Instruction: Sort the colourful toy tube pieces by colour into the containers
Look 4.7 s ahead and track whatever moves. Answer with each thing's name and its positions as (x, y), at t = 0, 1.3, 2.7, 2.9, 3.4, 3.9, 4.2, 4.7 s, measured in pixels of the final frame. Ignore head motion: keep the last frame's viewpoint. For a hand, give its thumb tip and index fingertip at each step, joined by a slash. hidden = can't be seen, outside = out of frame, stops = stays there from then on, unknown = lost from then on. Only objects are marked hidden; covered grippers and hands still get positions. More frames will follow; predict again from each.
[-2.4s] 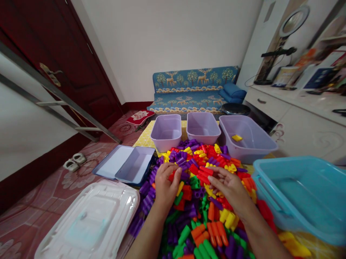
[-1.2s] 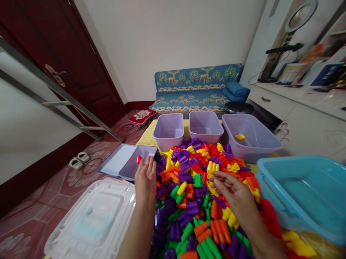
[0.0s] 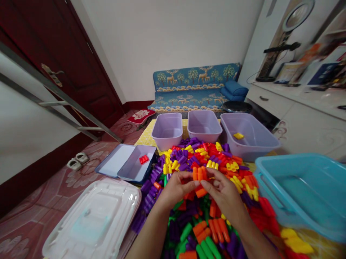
orange tube piece: (200, 175) (193, 130) stops
green tube piece: (197, 180) (197, 180) (197, 180) (197, 180) (197, 188) (195, 192) (197, 189) (198, 187)
left hand: (203, 183)/(204, 180) (181, 169)/(186, 159) (186, 155)/(184, 146) (188, 173)/(196, 156) (194, 179)/(199, 181) (199, 184)/(195, 168) (205, 204)/(197, 168) (195, 186)/(198, 171)
right hand: (202, 180)/(201, 170) (214, 165)/(213, 163) (216, 171)/(213, 171) (215, 171)/(212, 171) (206, 178)/(203, 167) (208, 174)/(204, 169) (213, 178)/(210, 169) (201, 189)/(198, 186)

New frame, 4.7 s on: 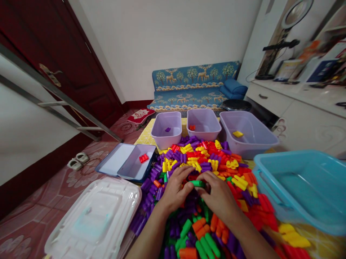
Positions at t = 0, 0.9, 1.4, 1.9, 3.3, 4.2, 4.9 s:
green tube piece: (198, 184) (319, 201) (327, 204) stops
yellow tube piece: hidden (218, 179) (217, 174) (229, 124) (238, 132) stops
purple tube piece: hidden hidden hidden hidden (182, 171) hidden (177, 130)
left hand: (195, 184)/(197, 169) (200, 188)/(199, 172) (199, 188)/(198, 171) (200, 188)/(199, 172) (183, 173)/(187, 165) (180, 165)/(185, 162) (201, 187)/(197, 169)
right hand: (201, 186)/(197, 184) (231, 171)/(228, 163) (216, 179)/(215, 174) (230, 160)/(235, 145) (203, 176)/(204, 174) (206, 179)/(203, 175) (207, 179)/(204, 173)

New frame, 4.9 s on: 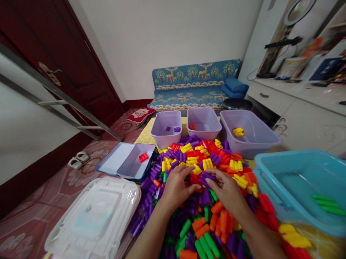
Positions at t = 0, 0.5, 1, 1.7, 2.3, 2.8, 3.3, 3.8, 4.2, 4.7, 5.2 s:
red tube piece: hidden (187, 172) (187, 173) (185, 168) (179, 163) (176, 162) (136, 159) (136, 164) stops
yellow tube piece: hidden hidden (200, 170) (195, 177) (196, 179) (196, 179) (196, 179) (196, 177) (201, 178) (251, 125) hidden
left hand: (201, 186)/(197, 168) (186, 172)/(189, 166) (191, 177)/(192, 167) (189, 178)/(186, 159) (185, 170)/(179, 154) (175, 165)/(171, 162) (149, 152)/(153, 148) (181, 184)/(183, 173) (188, 171)/(185, 166) (187, 172)/(185, 166) (182, 170)/(180, 159)
right hand: (206, 178)/(203, 172) (208, 170)/(210, 160) (205, 162)/(204, 160) (195, 168)/(192, 169) (195, 172)/(192, 164) (200, 178)/(193, 169) (215, 174)/(209, 170) (202, 179)/(198, 171) (204, 180)/(200, 176) (227, 153)/(226, 148) (210, 170)/(208, 159)

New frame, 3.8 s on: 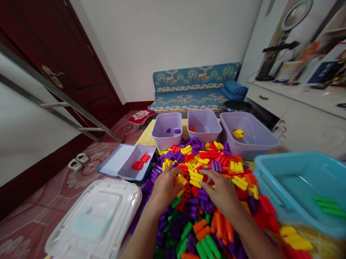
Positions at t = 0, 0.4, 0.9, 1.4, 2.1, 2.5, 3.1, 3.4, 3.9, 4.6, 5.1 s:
yellow tube piece: (196, 178) (201, 179) (250, 127) hidden hidden hidden hidden hidden hidden hidden hidden
purple tube piece: hidden hidden hidden (174, 175) (154, 156) hidden hidden hidden hidden hidden hidden
yellow tube piece: hidden hidden hidden hidden hidden hidden hidden hidden hidden (198, 173) (212, 166)
left hand: (181, 185)/(184, 175) (189, 173)/(185, 168) (188, 174)/(185, 167) (183, 171)/(180, 160) (161, 159)/(155, 154) (177, 171)/(171, 157) (195, 184)/(193, 159) (196, 181)/(193, 162) (191, 173)/(189, 160) (194, 177)/(195, 164) (193, 176)/(194, 173)
right hand: (203, 181)/(199, 172) (205, 181)/(201, 177) (228, 154)/(226, 149) (210, 172)/(208, 161) (204, 180)/(201, 175) (210, 178)/(209, 171) (199, 183)/(198, 162) (200, 182)/(200, 165) (202, 173)/(201, 172) (203, 176)/(200, 168) (216, 163)/(215, 159)

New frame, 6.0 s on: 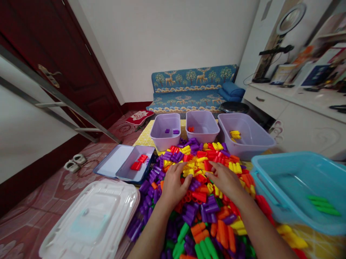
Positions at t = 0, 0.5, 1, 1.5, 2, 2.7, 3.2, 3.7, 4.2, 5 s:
red tube piece: (208, 166) (198, 170) (193, 174) (169, 159) (141, 157) stops
purple tube piece: hidden hidden hidden (194, 185) (194, 185) (196, 181) (200, 173) (199, 171) (200, 172) (164, 132)
left hand: (191, 175)/(188, 163) (195, 180)/(190, 160) (194, 177)/(193, 171) (170, 162)/(167, 157) (154, 159)/(154, 155) (186, 187)/(194, 169) (193, 177)/(194, 166) (196, 178)/(196, 167) (196, 176)/(199, 172) (169, 147)/(167, 136)
right hand: (208, 171)/(209, 162) (200, 171)/(197, 168) (196, 175)/(196, 173) (199, 175)/(198, 173) (201, 176)/(199, 173) (196, 194)/(194, 169) (199, 175)/(197, 168) (199, 176)/(202, 185) (203, 175)/(201, 169) (206, 181)/(203, 172)

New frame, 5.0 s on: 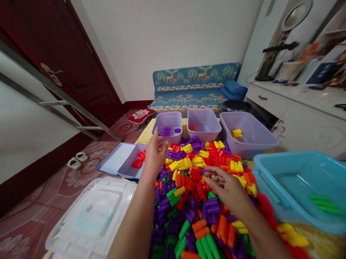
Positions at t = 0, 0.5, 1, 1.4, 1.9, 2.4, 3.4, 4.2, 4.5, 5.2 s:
red tube piece: (196, 173) (196, 173) (198, 176) (200, 174) (157, 154) (148, 157) stops
bunch of mixed-colour tube pieces: hidden hidden (209, 233) (209, 233) (209, 233) (209, 233) (209, 233) (213, 183) (206, 155) (206, 154)
left hand: (170, 145)/(169, 134) (193, 178)/(193, 165) (191, 174)/(193, 168) (195, 177)/(194, 168) (161, 158)/(152, 152) (170, 160)/(172, 157) outside (205, 200)/(202, 168) (208, 171)/(197, 143) outside/(193, 241)
right hand: (207, 179)/(204, 171) (205, 179)/(200, 165) (200, 176)/(199, 173) (202, 175)/(202, 172) (208, 175)/(205, 168) (208, 176)/(207, 165) outside (207, 198)/(220, 171) (207, 166)/(219, 142) outside/(228, 243)

